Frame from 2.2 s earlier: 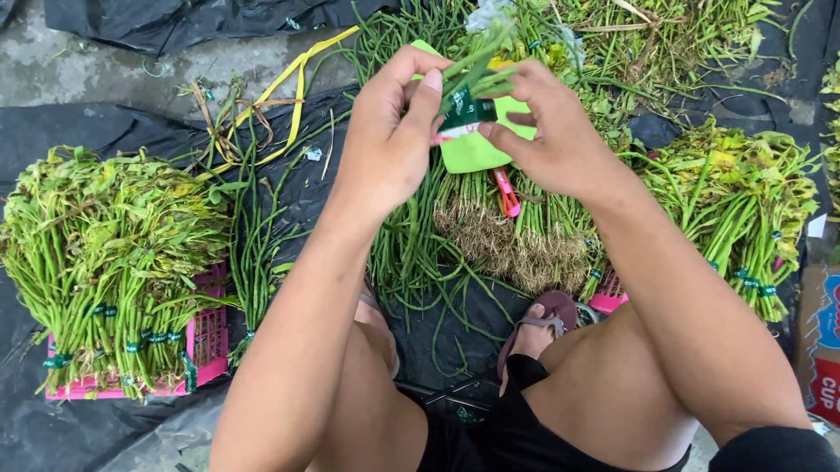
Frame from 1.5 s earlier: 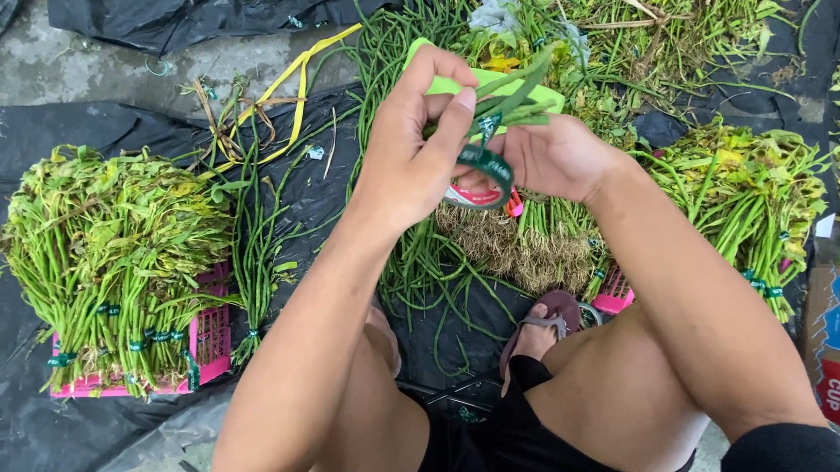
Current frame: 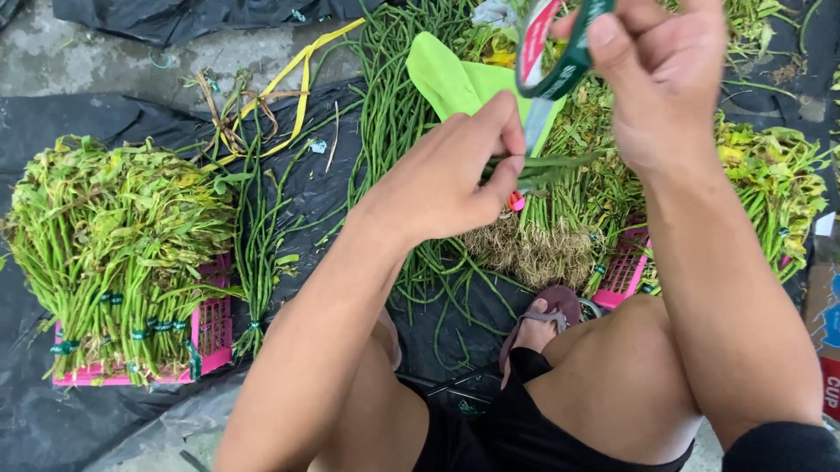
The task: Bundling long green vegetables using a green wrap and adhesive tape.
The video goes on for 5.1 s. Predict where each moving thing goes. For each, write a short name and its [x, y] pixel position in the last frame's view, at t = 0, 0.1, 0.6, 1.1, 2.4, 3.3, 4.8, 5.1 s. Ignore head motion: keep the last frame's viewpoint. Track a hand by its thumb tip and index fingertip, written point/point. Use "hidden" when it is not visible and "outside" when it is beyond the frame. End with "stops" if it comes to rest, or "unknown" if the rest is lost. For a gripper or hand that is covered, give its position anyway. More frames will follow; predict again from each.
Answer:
taped bundle of long green beans: [532, 168] [532, 172] [477, 113] [455, 102] [496, 135] [462, 125] [529, 188] [523, 168]
roll of green printed tape: [558, 42] [562, 46] [571, 68] [591, 44] [564, 42] [567, 39] [524, 102] [531, 83]
left hand: [510, 169]/[515, 159] [517, 169]/[509, 153] [458, 118]/[456, 116] [471, 107]/[475, 111] [512, 154]/[492, 171] [474, 94]/[478, 133] [517, 178]/[494, 187] [499, 165]/[492, 172]
right hand: [592, 28]/outside [603, 34]/outside [613, 67]/outside [647, 46]/outside [613, 69]/outside [624, 56]/outside [535, 83]/[507, 81] [541, 90]/[517, 74]

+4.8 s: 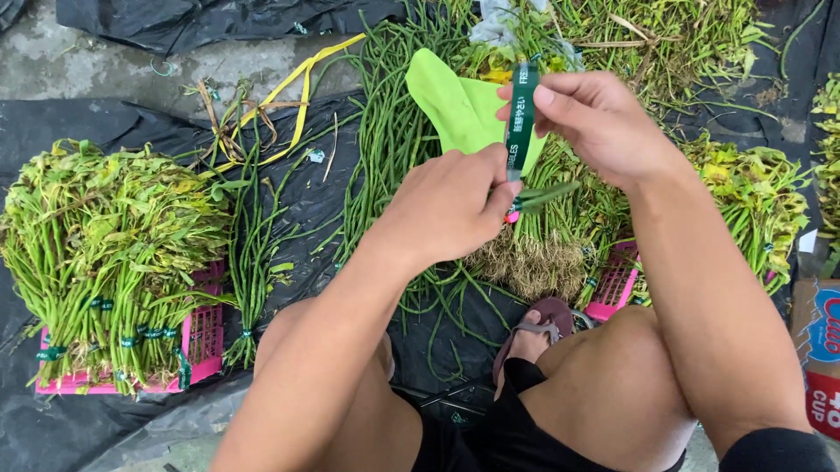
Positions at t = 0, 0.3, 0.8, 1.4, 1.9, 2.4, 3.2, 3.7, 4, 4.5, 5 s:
taped bundle of long green beans: [525, 198] [519, 178] [434, 132] [412, 82] [414, 104] [420, 120] [417, 133] [430, 132] [454, 131] [461, 122] [459, 101]
roll of green printed tape: [521, 115] [529, 97] [478, 141] [457, 146] [441, 160] [421, 175] [415, 195] [428, 198] [445, 198] [468, 184] [469, 162]
red and pink box cutter: [512, 215] [512, 215] [512, 215] [512, 215] [512, 215] [512, 215] [493, 189] [492, 178] [513, 202] [542, 135] [642, 30]
left hand: [513, 188]/[491, 196] [496, 176]/[489, 182] [417, 120]/[428, 115] [395, 69]/[405, 114] [443, 116]/[420, 127] [414, 135]/[405, 128] [421, 163]/[410, 153] [433, 158]/[420, 150] [451, 161]/[441, 145] [469, 137]/[451, 131] [471, 101]/[455, 118]
right hand: [532, 98]/[505, 95] [538, 105]/[516, 88] [498, 208]/[479, 194] [490, 173]/[469, 194] [472, 185]/[454, 164] [506, 212]/[512, 202] [483, 218]/[501, 202] [476, 220]/[488, 206] [506, 225]/[510, 221] [551, 186]/[547, 189] [558, 151]/[537, 150]

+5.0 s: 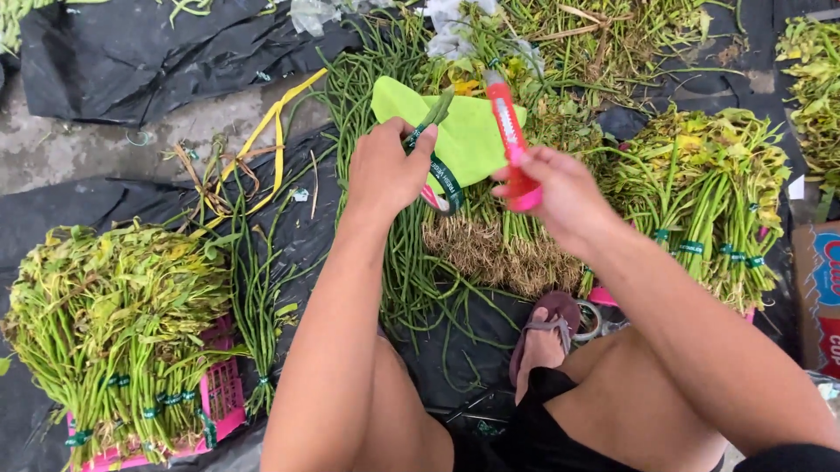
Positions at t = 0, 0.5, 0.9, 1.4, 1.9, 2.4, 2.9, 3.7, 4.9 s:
taped bundle of long green beans: [420, 131] [422, 119] [419, 119] [413, 122] [412, 122] [408, 130] [406, 127] [399, 132] [403, 126]
roll of green printed tape: [441, 186] [437, 162] [435, 165] [431, 175] [435, 166] [424, 151] [420, 160] [410, 173] [416, 158]
red and pink box cutter: [511, 138] [481, 166] [484, 175] [472, 188] [468, 191] [465, 204] [455, 218] [445, 211] [457, 195]
left hand: [430, 130]/[420, 146] [420, 128]/[416, 119] [418, 129]/[413, 120] [408, 129]/[407, 124] [412, 134]/[406, 129] [407, 139]/[400, 133] [401, 135]/[399, 130] [397, 142]/[396, 134] [397, 136]/[399, 124]
right hand: [523, 159]/[505, 160] [492, 181]/[475, 185] [489, 188]/[468, 190] [481, 199]/[460, 199] [474, 202]/[455, 199] [466, 212]/[447, 209] [454, 224]/[438, 215] [452, 219]/[443, 215] [457, 210]/[445, 204]

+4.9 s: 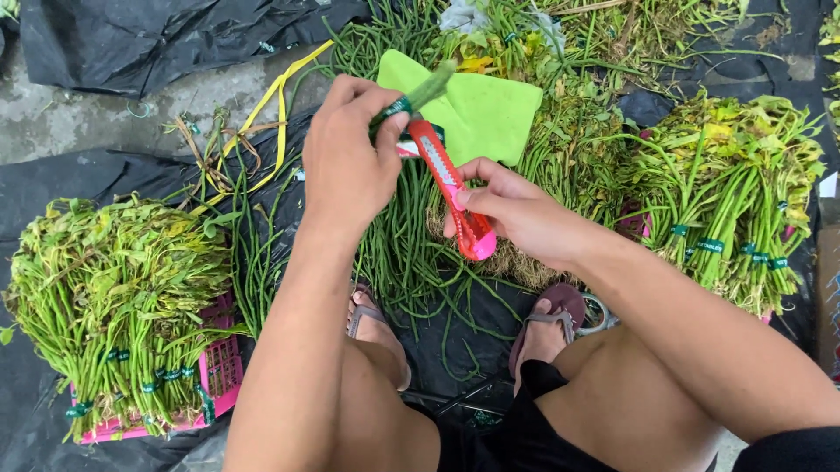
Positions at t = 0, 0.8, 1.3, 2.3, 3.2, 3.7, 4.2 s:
taped bundle of long green beans: [404, 104] [400, 96] [380, 84] [388, 85] [370, 72] [374, 74] [386, 76]
roll of green printed tape: [417, 140] [424, 143] [442, 144] [438, 129] [435, 114] [429, 110] [435, 120]
red and pink box cutter: [450, 187] [492, 126] [458, 165] [455, 176] [458, 170] [456, 175] [446, 175]
left hand: [397, 116]/[400, 102] [396, 106]/[402, 96] [377, 95]/[386, 87] [384, 97]/[392, 87] [368, 80]/[378, 72] [370, 84]/[378, 77] [382, 89]/[387, 80]
right hand: [460, 197]/[447, 191] [488, 137]/[474, 134] [459, 159]/[432, 138] [446, 166]/[424, 162] [452, 163]/[427, 153] [446, 171]/[425, 160] [439, 175]/[448, 197]

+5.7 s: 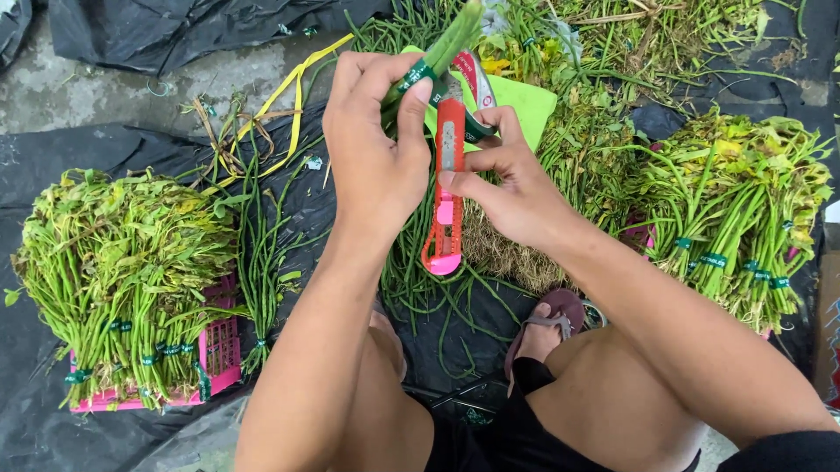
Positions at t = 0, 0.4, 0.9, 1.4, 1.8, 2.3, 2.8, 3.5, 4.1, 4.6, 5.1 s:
taped bundle of long green beans: [423, 71] [410, 65] [362, 60] [398, 94] [397, 71] [349, 75] [303, 169] [264, 248] stops
roll of green printed tape: [466, 94] [467, 88] [488, 86] [494, 82] [493, 142] [493, 167] [468, 173] [505, 173] stops
red and pink box cutter: [448, 181] [448, 191] [465, 156] [469, 152] [486, 186] [495, 207] [475, 208] [502, 202] [495, 213] [493, 218] [501, 211]
left hand: [416, 84]/[423, 63] [402, 71]/[409, 54] [381, 69]/[364, 59] [426, 91]/[427, 103] [397, 83]/[403, 92] [347, 82]/[331, 64] unknown
right hand: [439, 176]/[442, 190] [437, 186]/[444, 201] [469, 144]/[466, 159] [472, 136]/[471, 155] [480, 177]/[490, 185] [489, 194]/[517, 203] [476, 191]/[511, 198] [496, 184]/[521, 201] [488, 209]/[501, 209] [484, 211]/[500, 218] [491, 202]/[503, 213]

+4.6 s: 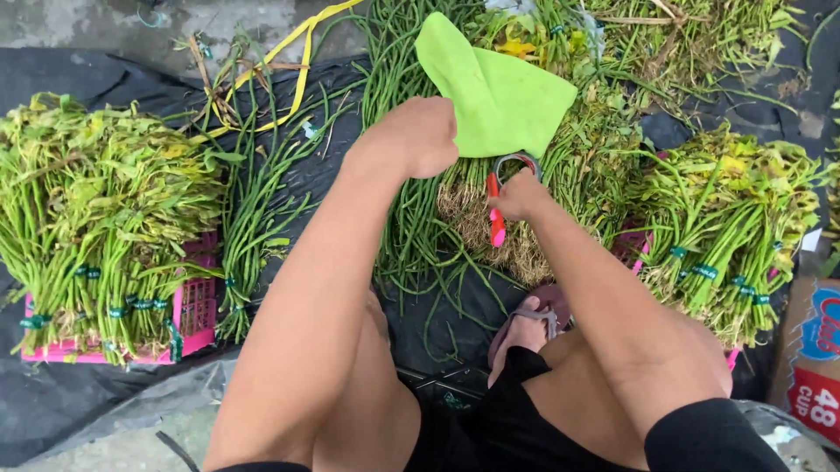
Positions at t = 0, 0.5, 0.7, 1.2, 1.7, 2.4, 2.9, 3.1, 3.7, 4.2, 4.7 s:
red and pink box cutter: [495, 208] [508, 201] [505, 197] [509, 166] [525, 174] stops
small bunch of loose long beans: hidden hidden hidden hidden hidden [431, 174] [441, 112] [512, 69] [588, 86] [597, 104] [543, 92]
left hand: [437, 148]/[444, 154] [407, 138]/[419, 121] [407, 136]/[423, 116] [406, 138]/[414, 119] [413, 140]/[408, 112] [392, 143]/[388, 127] [351, 127]/[354, 134] [375, 122]/[364, 121] unknown
right hand: [485, 201]/[500, 210] [496, 192]/[506, 204] [492, 178]/[503, 200] [519, 173]/[516, 168] [446, 186]/[432, 175] [451, 192]/[446, 190] [478, 99]/[467, 88] [514, 52]/[503, 54] [595, 64]/[585, 69] [602, 80]/[592, 85] [536, 118]/[529, 114]

